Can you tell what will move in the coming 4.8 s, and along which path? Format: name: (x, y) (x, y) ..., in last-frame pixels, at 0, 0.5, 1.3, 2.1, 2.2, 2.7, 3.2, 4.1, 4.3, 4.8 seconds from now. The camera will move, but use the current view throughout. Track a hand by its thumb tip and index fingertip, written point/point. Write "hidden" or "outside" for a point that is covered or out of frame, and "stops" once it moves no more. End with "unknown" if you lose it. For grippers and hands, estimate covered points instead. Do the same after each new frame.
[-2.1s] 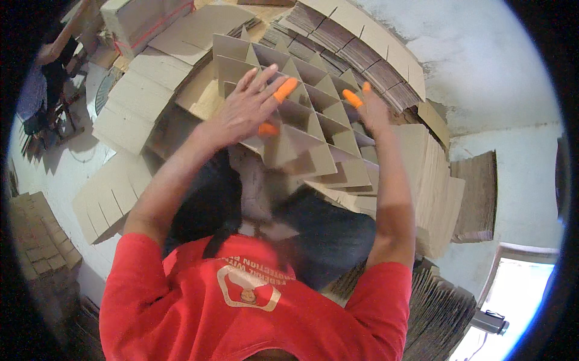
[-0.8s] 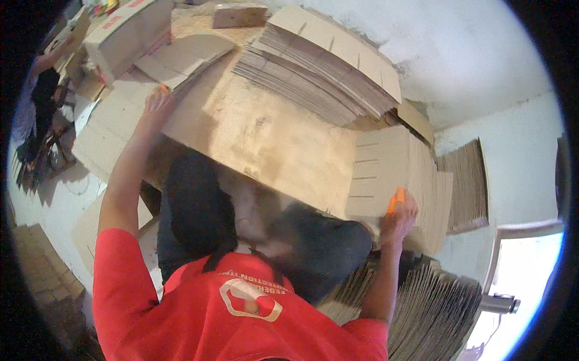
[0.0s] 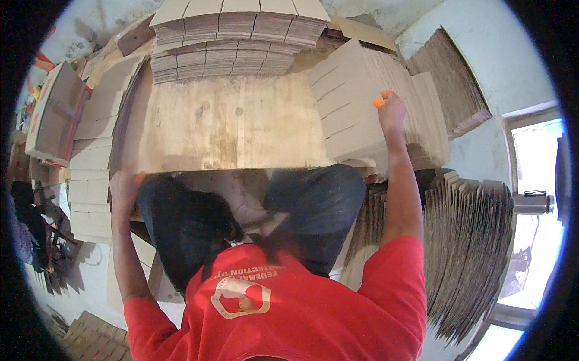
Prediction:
short slotted cardboard sheet: (348, 99) (352, 89) (396, 19) (373, 29) (372, 29) (374, 25) (360, 29) (360, 30) (360, 32) (356, 30)
long slotted cardboard strip: (240, 7) (240, 7) (240, 7) (233, 10) (227, 14) (227, 48) (250, 90) (259, 89) (260, 93) (274, 131)
long slotted cardboard strip: hidden hidden hidden hidden hidden outside outside (229, 16) (235, 25) (245, 72)
left hand: (141, 173)/(134, 162) (156, 156)/(151, 143) (261, 17)/outside (274, 15)/(280, 7) (271, 19)/(276, 12) (272, 66)/(277, 54) (294, 63)/(291, 31) (270, 21)/(278, 8) (276, 32)/(276, 27) (293, 105)/(297, 91)
right hand: (382, 102)/(385, 93) (378, 98)/(382, 99) (388, 79)/(392, 79) (363, 79)/(361, 77) (362, 81)/(359, 76) (356, 79)/(352, 76) (341, 84)/(334, 72) (338, 83)/(332, 78) (334, 80)/(330, 78) (330, 72)/(330, 76)

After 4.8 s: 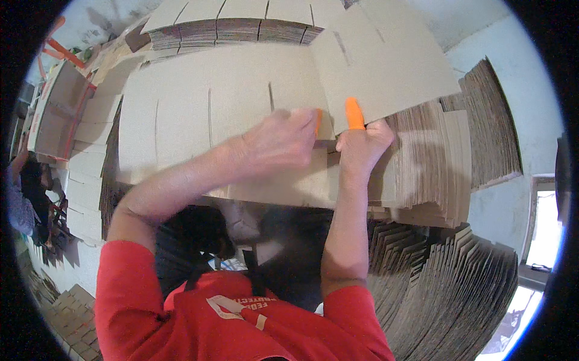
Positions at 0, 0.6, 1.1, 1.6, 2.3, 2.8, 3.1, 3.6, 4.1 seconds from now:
short slotted cardboard sheet: (380, 63) (367, 72) (369, 70) (362, 69) (348, 73) (356, 72) (356, 74) (358, 74) (281, 160)
long slotted cardboard strip: (258, 180) (249, 164) (256, 164) (252, 165) (257, 164) (257, 164) (259, 163) (257, 166) (236, 208)
long slotted cardboard strip: (222, 108) (251, 124) (250, 121) (248, 143) (253, 158) (254, 159) (256, 158) (252, 160) (227, 194)
long slotted cardboard strip: (240, 11) (228, 14) (221, 24) (217, 68) (249, 121) (251, 117) (254, 118) (252, 143) (225, 171)
long slotted cardboard strip: hidden hidden hidden (235, 10) (222, 20) (211, 20) (210, 35) (228, 71) (211, 140)
left hand: (291, 143)/(298, 126) (278, 24)/(279, 15) (282, 35)/(291, 24) (286, 102)/(288, 90) (278, 24)/(280, 13) (284, 10)/(283, 3) (275, 25)/(279, 13) (301, 89)/(302, 80) (191, 183)/(187, 139)
right hand: (345, 106)/(344, 111) (344, 118)/(341, 112) (339, 107)/(344, 104) (349, 112)/(352, 106) (340, 124)/(343, 107) (344, 118)/(347, 111) (344, 112)/(346, 119) (338, 115)/(376, 87) (334, 102)/(333, 65)

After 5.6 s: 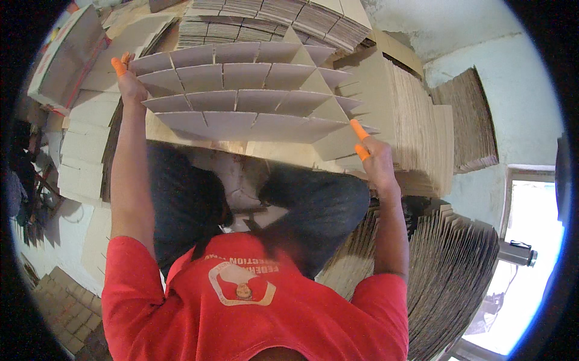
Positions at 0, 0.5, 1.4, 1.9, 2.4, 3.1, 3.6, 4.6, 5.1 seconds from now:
short slotted cardboard sheet: (321, 95) (337, 179) stops
long slotted cardboard strip: (244, 126) (251, 126) (251, 126) (250, 132) (254, 136) (251, 132) stops
short slotted cardboard sheet: (366, 95) (375, 107) (359, 78) (353, 87) (337, 94) (328, 99) (296, 106) (297, 103) (295, 114)
left hand: (115, 62)/(130, 53) (103, 76)/(123, 64) (243, 123)/(243, 96) (252, 126)/(252, 118) (267, 124)/(262, 110) (268, 125)/(267, 117) (270, 120)/(267, 118) (239, 42)/(240, 35) (239, 41)/(250, 32)
right hand: (359, 146)/(356, 133) (388, 129)/(400, 120) (416, 114)/(429, 88) (406, 119)/(419, 90) (390, 120)/(398, 90) (376, 129)/(386, 98) (334, 125)/(341, 95) (328, 138)/(329, 120) (320, 139)/(318, 119)

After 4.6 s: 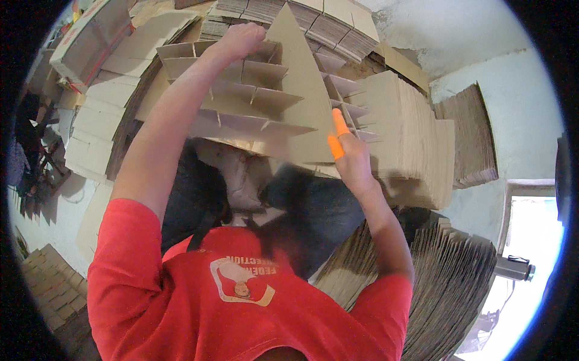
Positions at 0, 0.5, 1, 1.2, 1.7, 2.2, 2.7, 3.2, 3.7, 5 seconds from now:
long slotted cardboard strip: (249, 131) (249, 131) (249, 131) (249, 131) (249, 131) (250, 135) (247, 137) (250, 132) (250, 129) (212, 131)
long slotted cardboard strip: (253, 51) (256, 54) (175, 52) stops
short slotted cardboard sheet: (303, 90) (301, 103) (293, 161) stops
short slotted cardboard sheet: (380, 113) (380, 113) (376, 118) (382, 112) (364, 79) (298, 84) (272, 89) (253, 95) (271, 150) (271, 150)
short slotted cardboard sheet: hidden hidden hidden hidden hidden hidden hidden (375, 116) (380, 116) (233, 79)
left hand: (254, 44)/(256, 38) (255, 43)/(265, 36) (255, 42)/(274, 17) (227, 62)/(233, 34) (231, 125)/(234, 101) (232, 123)/(236, 118) (234, 123)/(238, 119) (237, 117)/(240, 112) (204, 120)/(199, 92) (197, 120)/(193, 112)
right hand: (330, 138)/(333, 120) (323, 139)/(322, 119) (392, 138)/(401, 134) (399, 136)/(407, 136) (413, 95)/(436, 69) (348, 89)/(358, 51) (311, 85)/(309, 51) (274, 131)/(278, 108) (393, 138)/(402, 134) (296, 65)/(308, 16)

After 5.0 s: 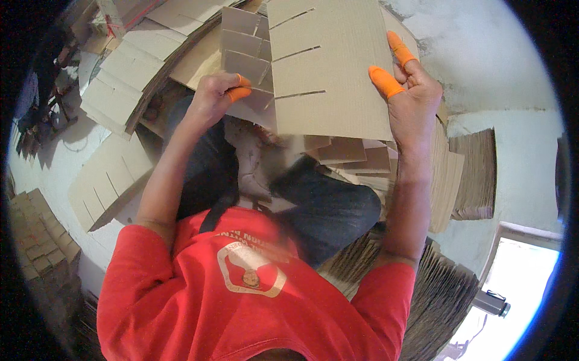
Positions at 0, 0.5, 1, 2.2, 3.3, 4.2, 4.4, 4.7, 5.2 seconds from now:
short slotted cardboard sheet: (330, 68) (338, 62) (311, 66) (278, 58) hidden hidden hidden hidden hidden
assembled cardboard divider grid: hidden hidden hidden hidden (293, 88) (158, 7) (157, 30) (172, 25) (181, 25)
short slotted cardboard sheet: hidden hidden hidden (402, 134) (402, 134) (402, 134) (402, 134) (402, 134) (413, 137)
left hand: (246, 93)/(244, 85) (247, 91)/(244, 86) (251, 93)/(249, 87) (253, 93)/(252, 86) (279, 81)/(300, 47) (178, 21)/outside (174, 34)/(180, 16) (179, 37)/(181, 25) (204, 79)/(205, 65)
right hand: (370, 74)/(391, 37) (375, 62)/(391, 29) (349, 64)/(363, 27) (300, 69)/(301, 36) (323, 106)/(329, 98) (408, 147)/(418, 134) (417, 162)/(425, 153) (417, 159)/(426, 156) (417, 155)/(422, 157)

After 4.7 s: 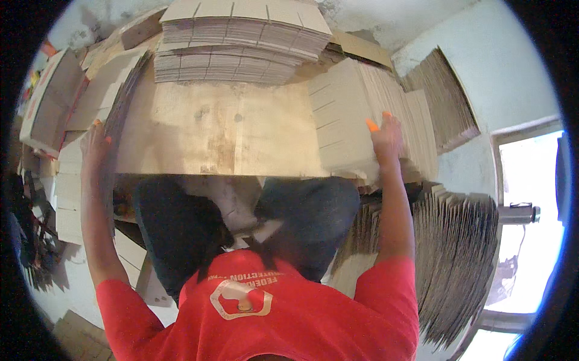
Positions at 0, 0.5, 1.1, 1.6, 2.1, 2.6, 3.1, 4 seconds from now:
short slotted cardboard sheet: (344, 117) (351, 113) (402, 49) (370, 52) (362, 53) (374, 53) (373, 52) (332, 78)
long slotted cardboard strip: (246, 11) (246, 11) (246, 11) (242, 15) (235, 19) (221, 37) (220, 62) (256, 112)
long slotted cardboard strip: hidden hidden hidden hidden hidden hidden (247, 9) (215, 13)
left hand: (105, 133)/(101, 121) (142, 161)/(137, 148) (247, 35)/(249, 15) (268, 29)/(271, 22) (274, 25)/(275, 21) (265, 40)/(274, 27) (265, 72)/(273, 60) (265, 28)/(264, 18)
right hand: (375, 122)/(383, 114) (374, 117)/(380, 117) (382, 83)/(382, 84) (362, 96)/(357, 89) (354, 95)/(351, 90) (354, 96)/(352, 94) (340, 95)/(340, 95) (324, 86)/(325, 87)

